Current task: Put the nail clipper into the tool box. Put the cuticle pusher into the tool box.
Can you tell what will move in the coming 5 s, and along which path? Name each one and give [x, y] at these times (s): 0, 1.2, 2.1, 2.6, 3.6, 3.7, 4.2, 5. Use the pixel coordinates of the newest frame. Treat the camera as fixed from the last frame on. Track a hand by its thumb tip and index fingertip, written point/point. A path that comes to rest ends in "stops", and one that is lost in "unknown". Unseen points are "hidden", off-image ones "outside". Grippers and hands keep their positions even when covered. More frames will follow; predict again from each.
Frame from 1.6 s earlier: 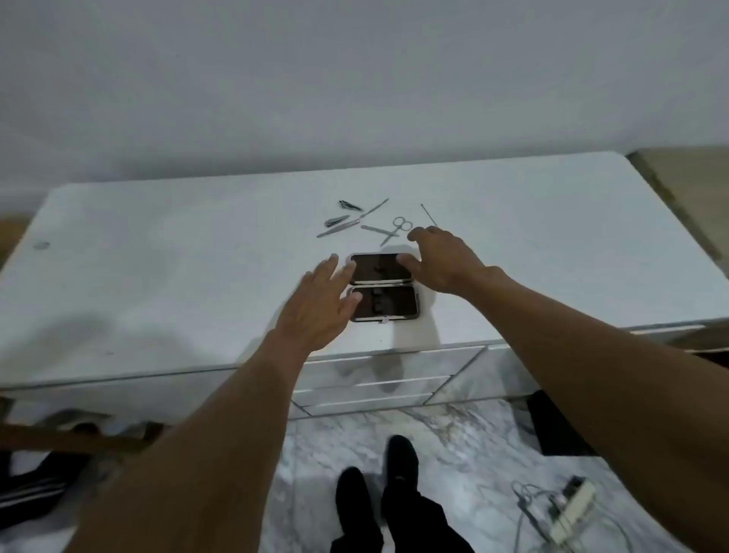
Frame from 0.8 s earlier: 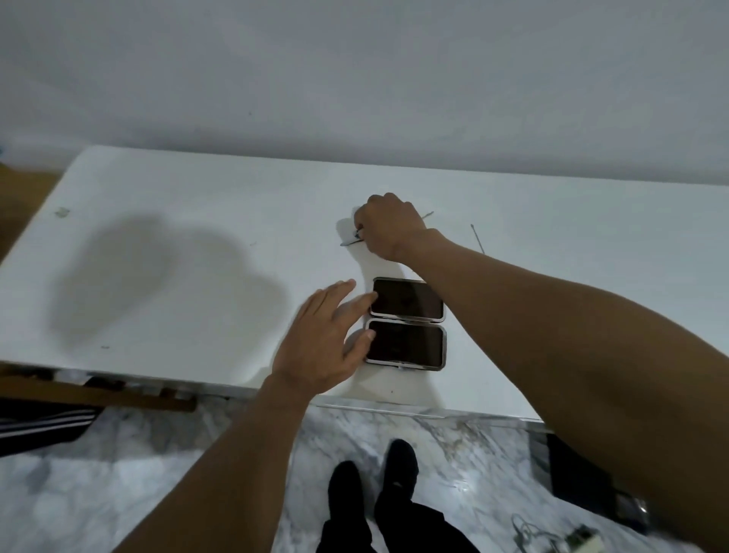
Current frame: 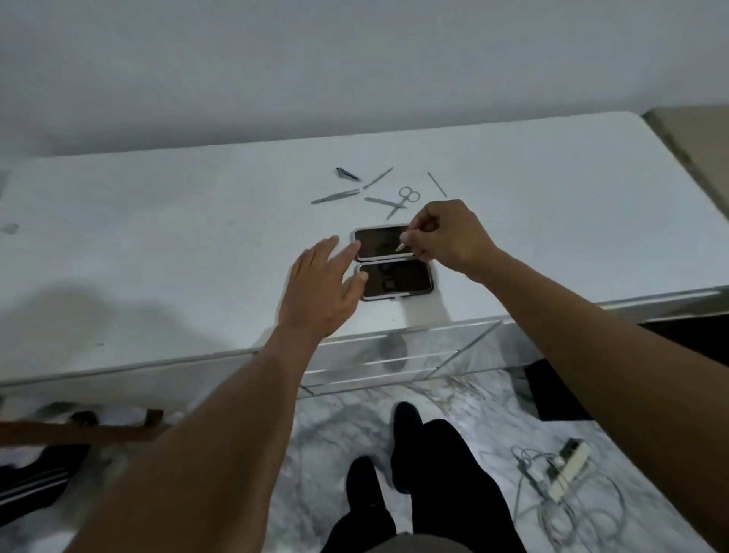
silver nail clipper: [404, 244] [392, 285] stops
slanted silver nail clipper: [347, 174] [347, 174] [347, 174] [345, 171] [394, 217] [400, 237] [415, 260] [398, 266]
right hand: [403, 239]/[412, 238] [411, 278]/[407, 286] [401, 221]/[404, 225] [354, 171]/[358, 176] [391, 212]/[391, 207] [399, 231]/[405, 228] [422, 258]/[420, 248] [402, 260]/[404, 263]

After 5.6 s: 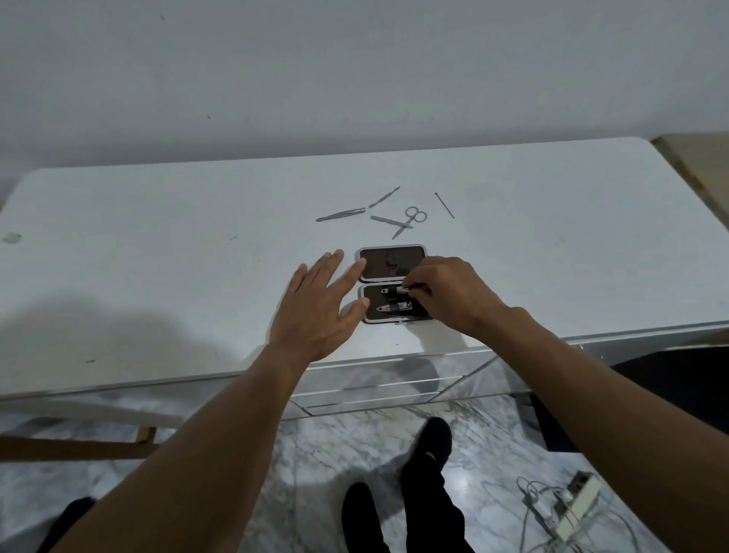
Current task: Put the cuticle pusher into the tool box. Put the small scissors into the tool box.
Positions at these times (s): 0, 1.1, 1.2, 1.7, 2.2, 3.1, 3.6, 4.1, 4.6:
small scissors: [409, 221] [409, 221] [409, 221] [409, 220] [435, 229] [433, 291] [425, 292] [424, 295] [411, 298]
right hand: [416, 286]/[404, 287] [431, 218]/[430, 229] [438, 207]/[433, 215] [424, 208]/[424, 210] [460, 220]/[458, 214] [457, 282]/[457, 278] [445, 283]/[451, 280] [445, 285]/[445, 279] [432, 287]/[433, 285]

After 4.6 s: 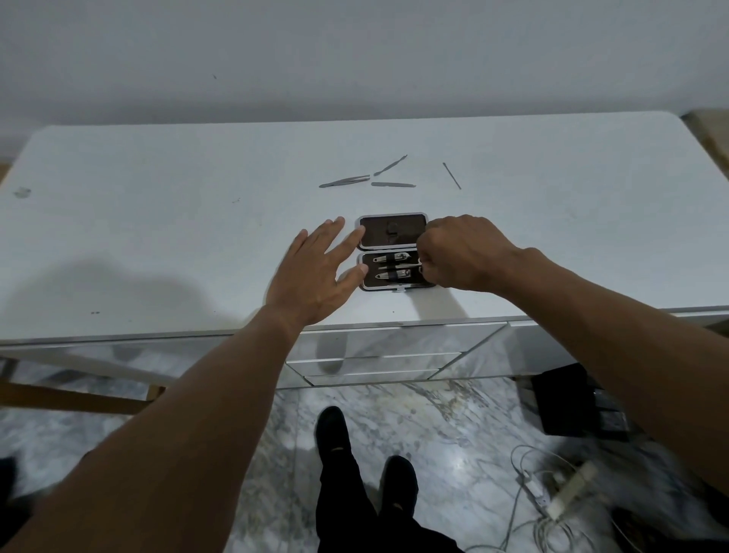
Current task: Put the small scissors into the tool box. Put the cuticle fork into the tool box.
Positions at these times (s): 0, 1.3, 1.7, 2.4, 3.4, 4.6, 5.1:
long metal tweezers: [345, 181] [345, 181] [345, 181] [357, 182] [420, 230] [393, 231] [393, 230]
right hand: [432, 256]/[434, 254] [417, 218]/[416, 225] [362, 168]/[354, 162] [365, 174]/[362, 168] [432, 218]/[433, 221] [414, 225]/[409, 231] [412, 226]/[408, 230]

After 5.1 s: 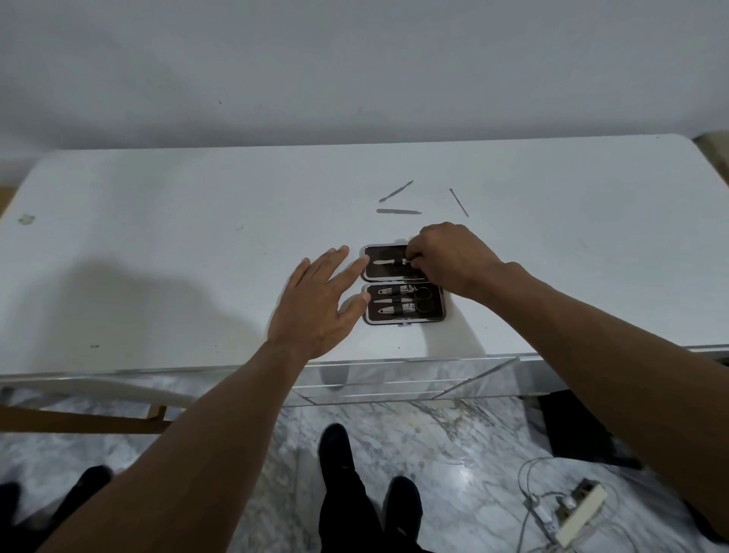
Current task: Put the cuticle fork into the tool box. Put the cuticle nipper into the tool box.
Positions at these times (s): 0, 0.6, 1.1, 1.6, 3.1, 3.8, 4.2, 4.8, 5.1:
flat metal nail file: [399, 212] [399, 212] [394, 210] [391, 210] [420, 269] [420, 267] [418, 268] [397, 270] [393, 270]
right hand: [418, 258]/[413, 261] [404, 211]/[405, 210] [410, 202]/[406, 197] [403, 215]/[406, 208] [438, 266]/[425, 267] [439, 260]/[420, 263] [439, 263]/[421, 266] [421, 265]/[406, 265] [416, 264]/[402, 266]

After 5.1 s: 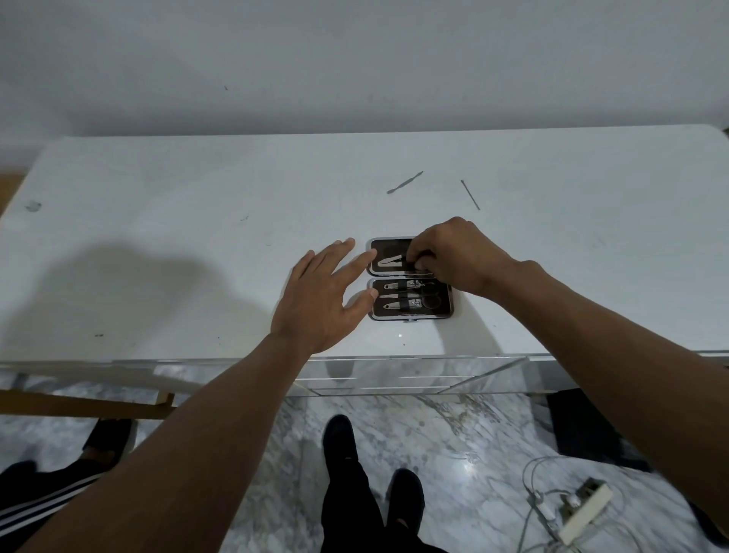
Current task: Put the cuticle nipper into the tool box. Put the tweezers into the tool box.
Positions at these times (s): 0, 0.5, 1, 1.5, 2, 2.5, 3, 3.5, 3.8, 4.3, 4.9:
slim metal cuticle pusher: [406, 182] [406, 182] [406, 182] [406, 182] [402, 189] [407, 194] [405, 197] [403, 201] [405, 200] [435, 206] [433, 252]
right hand: [424, 258]/[409, 260] [439, 244]/[425, 249] [434, 235]/[421, 240] [416, 187]/[404, 180] [418, 186]/[419, 179] [414, 207]/[422, 191] [426, 196]/[425, 195] [414, 212]/[414, 200] [412, 214]/[416, 205] [440, 204]/[434, 213] [467, 252]/[432, 242]

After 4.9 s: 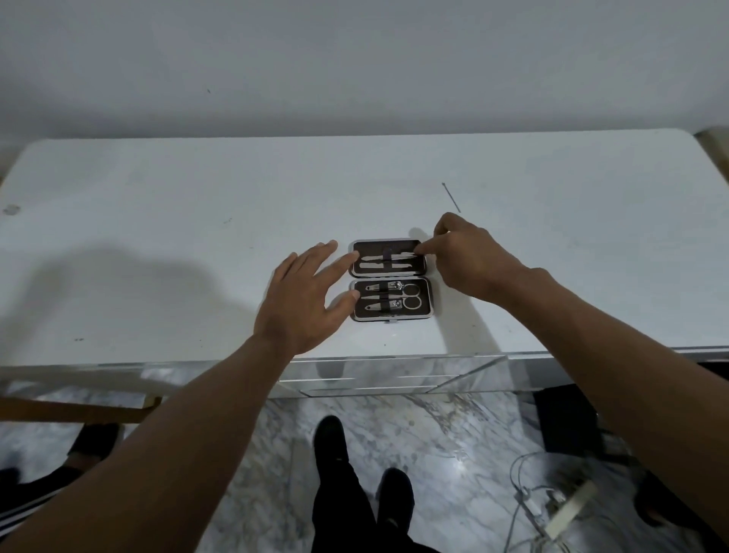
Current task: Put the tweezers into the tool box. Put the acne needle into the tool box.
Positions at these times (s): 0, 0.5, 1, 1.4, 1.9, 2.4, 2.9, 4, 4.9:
slim metal cuticle pusher: [413, 253] [412, 246] [398, 247] [387, 247] stops
thin metal acne needle: [451, 197] [451, 197] [451, 197] [451, 197] [451, 197] [451, 197] [443, 186] [455, 189] [420, 249]
right hand: [446, 254]/[413, 244] [445, 242]/[418, 240] [428, 243]/[412, 248] [414, 243]/[398, 248] [420, 222]/[417, 228] [461, 197]/[466, 190] [455, 198]/[458, 192] [458, 195]/[452, 201] [433, 243]/[422, 249]

